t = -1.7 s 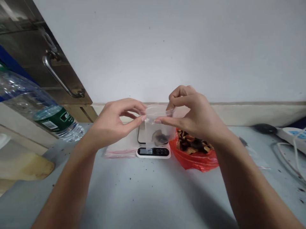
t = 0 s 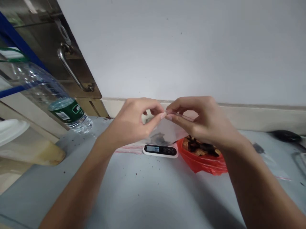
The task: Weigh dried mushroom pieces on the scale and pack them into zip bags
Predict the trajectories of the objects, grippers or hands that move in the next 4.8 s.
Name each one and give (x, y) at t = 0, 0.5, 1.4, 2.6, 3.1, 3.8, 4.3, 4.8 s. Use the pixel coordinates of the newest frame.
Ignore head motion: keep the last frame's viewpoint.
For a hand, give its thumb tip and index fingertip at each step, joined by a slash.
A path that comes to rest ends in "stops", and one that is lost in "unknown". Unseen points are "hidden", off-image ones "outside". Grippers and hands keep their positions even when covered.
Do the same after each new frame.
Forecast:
clear zip bag: (164, 130) (151, 126) (157, 114) (167, 130) (172, 133) (172, 130) (169, 124) (292, 101)
dark dried mushroom piece: (159, 139) (149, 137) (148, 125) (161, 138) (169, 143) (169, 138) (158, 136) (253, 101)
left hand: (163, 114)/(164, 122) (147, 111)/(144, 121) (142, 101)/(144, 108) (163, 118)/(160, 127) (168, 119)/(166, 125) (162, 116)/(164, 122) (166, 110)/(168, 118) (202, 137)/(204, 143)
right hand: (162, 117)/(166, 123) (166, 114)/(170, 118) (175, 118)/(175, 114) (172, 120)/(174, 125) (173, 120)/(173, 127) (178, 119)/(187, 126) (181, 127)/(183, 128) (287, 110)/(262, 91)

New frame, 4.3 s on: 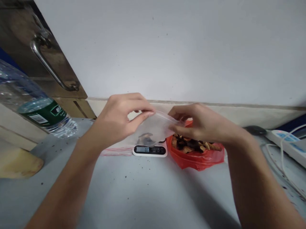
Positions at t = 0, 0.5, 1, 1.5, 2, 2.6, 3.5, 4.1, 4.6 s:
clear zip bag: (155, 126) (259, 102) (249, 148) (237, 150) stops
dark dried mushroom piece: (145, 138) (230, 102) hidden hidden hidden hidden hidden hidden hidden
handful of tan and dark dried mushroom pieces: hidden hidden hidden hidden hidden (192, 133) (146, 124) (149, 130) (149, 130)
red plastic bag of dried mushrooms: (195, 149) (195, 149) (195, 149) (205, 142) (202, 139) (198, 139) stops
left hand: (152, 112)/(155, 119) (187, 137)/(189, 143) (183, 158)/(186, 159) (199, 162)/(197, 158) (176, 146)/(175, 151) (157, 138)/(158, 134) (129, 136)/(130, 125) (128, 140)/(133, 129) (112, 137)/(118, 140)
right hand: (168, 128)/(170, 129) (255, 109)/(236, 93) (230, 143)/(227, 139) (217, 126)/(214, 127) (197, 143)/(184, 127) (199, 139)/(187, 131) (150, 126)/(145, 126) (149, 124)/(148, 121) (184, 134)/(193, 139)

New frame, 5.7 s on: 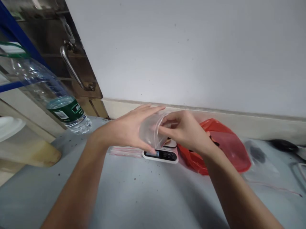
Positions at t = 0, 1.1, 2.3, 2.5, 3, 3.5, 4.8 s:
clear zip bag: (153, 130) hidden (147, 131) (148, 126) (143, 133) (146, 123) (170, 134)
handful of tan and dark dried mushroom pieces: hidden (158, 130) (154, 127) (152, 129) (144, 132) (133, 136) (164, 142)
right hand: (149, 129)/(158, 136) (159, 135)/(155, 129) (157, 132)/(152, 115) (157, 124)/(162, 119) (166, 140)/(163, 137) (161, 131)/(166, 129) (170, 118)/(168, 122)

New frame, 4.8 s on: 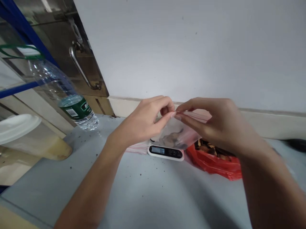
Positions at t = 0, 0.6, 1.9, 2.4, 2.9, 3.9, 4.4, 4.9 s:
clear zip bag: (176, 130) (170, 126) outside hidden hidden (283, 162) stops
handful of tan and dark dried mushroom pieces: (171, 138) (165, 136) (301, 116) hidden hidden hidden hidden hidden
red plastic bag of dried mushrooms: (214, 158) (214, 158) (214, 158) (214, 158) (240, 145) (225, 140) stops
left hand: (172, 112)/(172, 119) (161, 108)/(157, 117) (216, 145)/(219, 152) (204, 150)/(204, 151) unknown
right hand: (177, 115)/(174, 119) (190, 116)/(189, 120) outside/(297, 125) (268, 155)/(254, 153) (241, 158)/(257, 170) (204, 144)/(204, 136) (198, 141)/(199, 129) (200, 137)/(201, 136)

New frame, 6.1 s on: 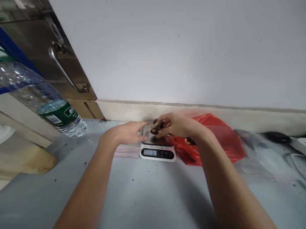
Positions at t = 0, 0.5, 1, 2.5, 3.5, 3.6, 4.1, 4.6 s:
handful of brown dried mushroom pieces: (158, 129) (161, 134) (160, 136) (156, 134) stops
tan dried mushroom piece: hidden hidden (158, 125) (162, 127) (159, 136) (159, 134) (177, 119) hidden
left hand: (148, 138)/(148, 124) (151, 138)/(153, 120) (151, 138)/(151, 117) (154, 132)/(157, 122) (146, 144)/(146, 145) (146, 143)/(147, 144) (122, 152)/(127, 143) (122, 146)/(131, 147)
right hand: (161, 132)/(153, 130) (168, 133)/(154, 129) (169, 129)/(155, 129) (167, 131)/(156, 128) (168, 142)/(153, 137) (167, 140)/(153, 136) (182, 124)/(173, 116) (205, 133)/(195, 131)

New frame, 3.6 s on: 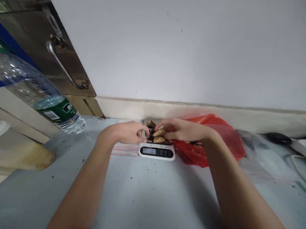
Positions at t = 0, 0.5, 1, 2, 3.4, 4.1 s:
clear zip bag: hidden (123, 140) (123, 140) (144, 126) (140, 123) (132, 120)
tan dried mushroom piece: (159, 133) (178, 117) hidden hidden hidden hidden
tan and brown dried mushroom piece: (151, 124) (151, 124) (151, 124) hidden (154, 115) hidden
left hand: (146, 141)/(146, 142) (121, 149)/(126, 141) (121, 144)/(130, 145) (153, 152)/(157, 105) (149, 139)/(149, 113) (139, 132)/(135, 110)
right hand: (167, 139)/(153, 135) (183, 122)/(174, 115) (206, 132)/(195, 130) (143, 116)/(154, 124) (151, 122)/(150, 110) (147, 138)/(145, 129)

